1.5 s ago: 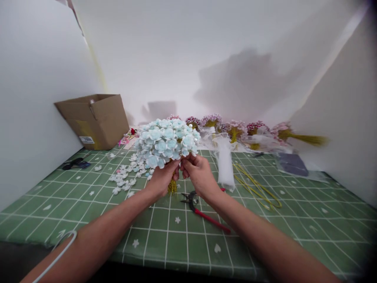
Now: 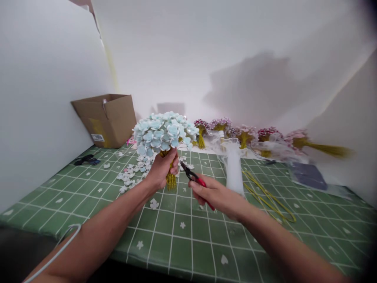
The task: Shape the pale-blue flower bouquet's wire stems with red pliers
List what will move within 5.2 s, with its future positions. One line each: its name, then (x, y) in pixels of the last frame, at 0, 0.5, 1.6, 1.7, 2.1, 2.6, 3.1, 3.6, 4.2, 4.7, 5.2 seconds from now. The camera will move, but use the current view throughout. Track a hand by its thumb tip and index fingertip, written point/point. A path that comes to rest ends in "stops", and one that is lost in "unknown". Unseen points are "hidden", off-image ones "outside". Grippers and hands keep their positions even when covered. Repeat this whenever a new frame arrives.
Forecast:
pale-blue flower bouquet: (166, 139) (172, 143) (174, 144) (174, 145) (176, 144) (178, 143) (177, 143) (178, 144) (179, 145) stops
red-handled pliers: (197, 182) (199, 189) (202, 193) (202, 194) (207, 189) (207, 174) (206, 184) (206, 185) (206, 184) stops
left hand: (177, 147)/(177, 157) (185, 153)/(181, 161) (186, 154)/(180, 162) (186, 156)/(180, 163) (186, 155)/(180, 162) (183, 152)/(186, 163) (184, 153)/(185, 163) (185, 154)/(187, 164) (185, 155)/(187, 165) (184, 154)/(188, 166) (187, 156)/(187, 167)
right hand: (190, 181)/(198, 195) (189, 177)/(188, 191) (194, 176)/(189, 196) (195, 177)/(189, 197) (195, 175)/(198, 193) (211, 172)/(212, 176) (197, 181)/(205, 194) (197, 182)/(207, 196) (197, 181)/(210, 195) (198, 183)/(211, 189) (198, 184)/(211, 190)

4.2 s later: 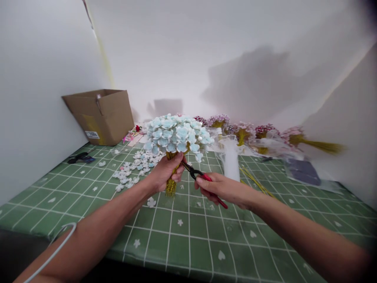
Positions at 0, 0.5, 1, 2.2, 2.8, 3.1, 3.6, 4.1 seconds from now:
red-handled pliers: (204, 182) (205, 179) (205, 179) (209, 171) (210, 197) (208, 201) (206, 200) (205, 200)
left hand: (183, 152)/(184, 162) (182, 151)/(185, 163) (184, 154)/(185, 164) (190, 158)/(184, 164) (184, 154)/(182, 164) (187, 157)/(181, 166) stops
right hand: (194, 179)/(207, 193) (195, 181)/(209, 186) (196, 182)/(209, 188) (213, 167)/(211, 166) (201, 176)/(193, 204) (204, 176)/(190, 207) stops

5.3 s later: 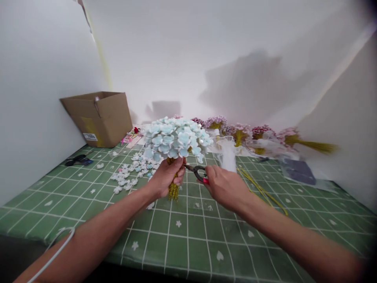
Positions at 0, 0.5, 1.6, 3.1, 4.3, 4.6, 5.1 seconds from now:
pale-blue flower bouquet: (176, 145) (174, 143) (173, 145) (169, 144) (182, 147) (170, 142) (168, 143)
red-handled pliers: (206, 178) (206, 191) (201, 197) (202, 202) (207, 175) (202, 184) (199, 198)
left hand: (184, 155)/(185, 164) (180, 153)/(186, 161) (180, 157)/(189, 167) (176, 155)/(185, 162) (185, 156)/(186, 165) (174, 150)/(183, 157) (172, 153)/(187, 161)
right hand: (205, 177)/(209, 178) (199, 179)/(194, 197) (200, 179)/(189, 205) (200, 179)/(187, 210) (210, 173)/(212, 173) (192, 183)/(195, 194) (199, 177)/(184, 202)

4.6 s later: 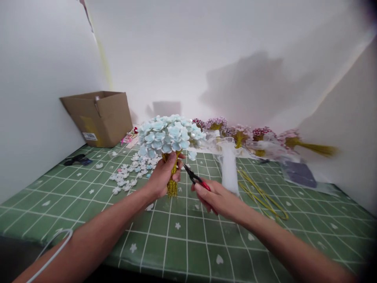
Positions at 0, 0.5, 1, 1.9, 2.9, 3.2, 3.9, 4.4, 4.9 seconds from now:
pale-blue flower bouquet: (170, 142) (168, 144) (167, 144) (172, 145) (164, 146) (165, 149) (162, 142) (160, 146) (161, 147)
red-handled pliers: (201, 186) (199, 200) (197, 200) (200, 183) (192, 203) (191, 199) (193, 182) (193, 200) (193, 200)
left hand: (174, 151)/(182, 158) (172, 154)/(187, 162) (171, 153)/(188, 162) (176, 154)/(185, 162) (178, 158)/(179, 163) (178, 161)/(175, 170) (169, 149)/(177, 154) (171, 155)/(180, 156) (173, 156)/(182, 156)
right hand: (192, 185)/(195, 196) (199, 179)/(183, 204) (197, 179)/(182, 207) (191, 185)/(199, 191) (188, 181)/(176, 202) (185, 179)/(176, 199) (184, 183)/(188, 192) (192, 178)/(179, 202) (192, 178)/(180, 205)

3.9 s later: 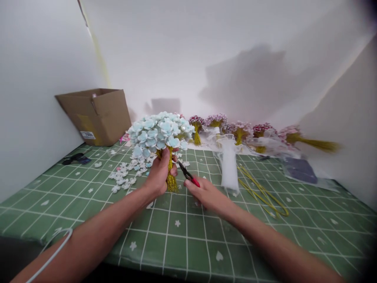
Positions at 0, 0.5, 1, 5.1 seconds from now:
red-handled pliers: (193, 180) (193, 199) (192, 198) (196, 205)
left hand: (167, 146)/(176, 151) (169, 153)/(179, 154) (171, 153)/(181, 153) unknown
right hand: (183, 181)/(188, 190) (191, 176)/(178, 200) (191, 176)/(179, 203) (194, 181)/(186, 207)

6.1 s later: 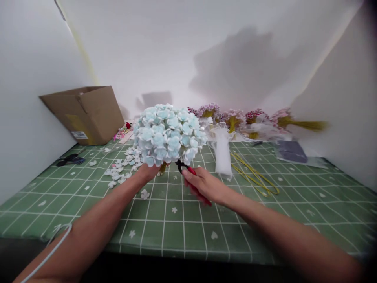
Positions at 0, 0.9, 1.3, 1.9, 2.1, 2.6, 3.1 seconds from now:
pale-blue flower bouquet: (169, 138) (160, 131) (163, 135) (162, 134) (154, 132) (163, 136) (164, 137)
red-handled pliers: (190, 177) (187, 174) (189, 168) (201, 158) (193, 168) stops
left hand: (166, 152)/(166, 155) (165, 139)/(171, 143) (172, 144)/(173, 150) (168, 141)/(173, 145) (161, 137)/(170, 139) (171, 145)/(176, 152) (172, 145)/(178, 151)
right hand: (181, 171)/(188, 185) (181, 167)/(185, 183) (182, 168)/(192, 178) (193, 159)/(200, 166) (187, 167)/(196, 174) (184, 169)/(194, 178) (184, 169)/(192, 177)

